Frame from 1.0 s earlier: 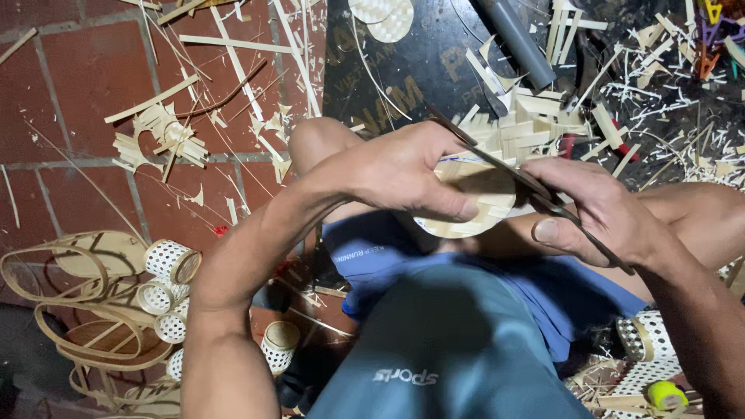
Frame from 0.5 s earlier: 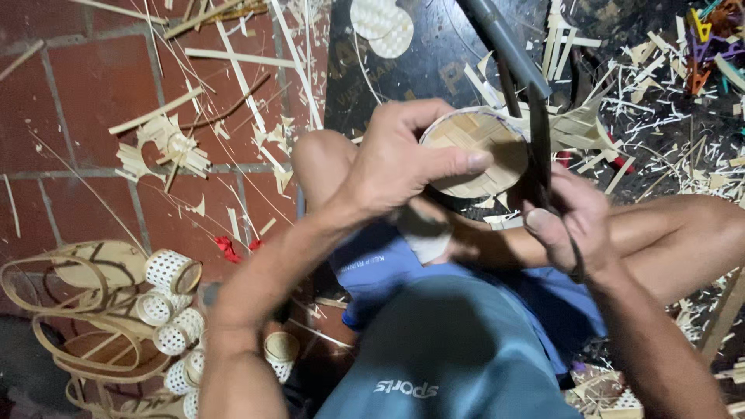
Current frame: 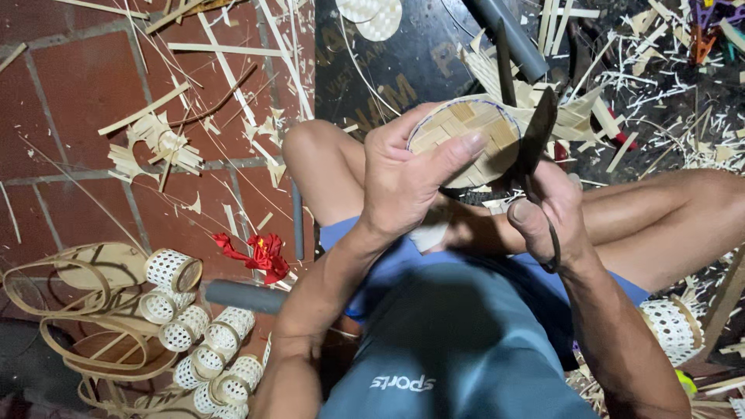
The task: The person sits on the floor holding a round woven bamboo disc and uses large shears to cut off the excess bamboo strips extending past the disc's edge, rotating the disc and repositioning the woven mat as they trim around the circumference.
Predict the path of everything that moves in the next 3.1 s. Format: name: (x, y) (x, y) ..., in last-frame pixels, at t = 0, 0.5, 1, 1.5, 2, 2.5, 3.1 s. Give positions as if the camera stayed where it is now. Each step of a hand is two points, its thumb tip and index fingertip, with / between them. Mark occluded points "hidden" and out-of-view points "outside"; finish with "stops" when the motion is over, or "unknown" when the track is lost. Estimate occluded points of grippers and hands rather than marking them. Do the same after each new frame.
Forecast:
round woven bamboo disc with excess mat: (466, 142) (471, 141) (474, 131) (467, 132) (466, 148) (466, 159) (451, 178)
large dark shears: (526, 157) (538, 154) (532, 154) (539, 153) (535, 163) (538, 171) (524, 182)
left hand: (472, 140)/(476, 117) (480, 139)/(481, 119) (481, 132)/(486, 115) (476, 135)/(481, 116) (475, 151)/(480, 123) (471, 167)/(482, 132) (455, 198)/(460, 163)
right hand: (513, 208)/(499, 155) (517, 209)/(503, 146) (520, 221)/(511, 128) (525, 203)/(514, 187) (526, 208)/(523, 188) (529, 207)/(526, 185) (517, 215)/(518, 175)

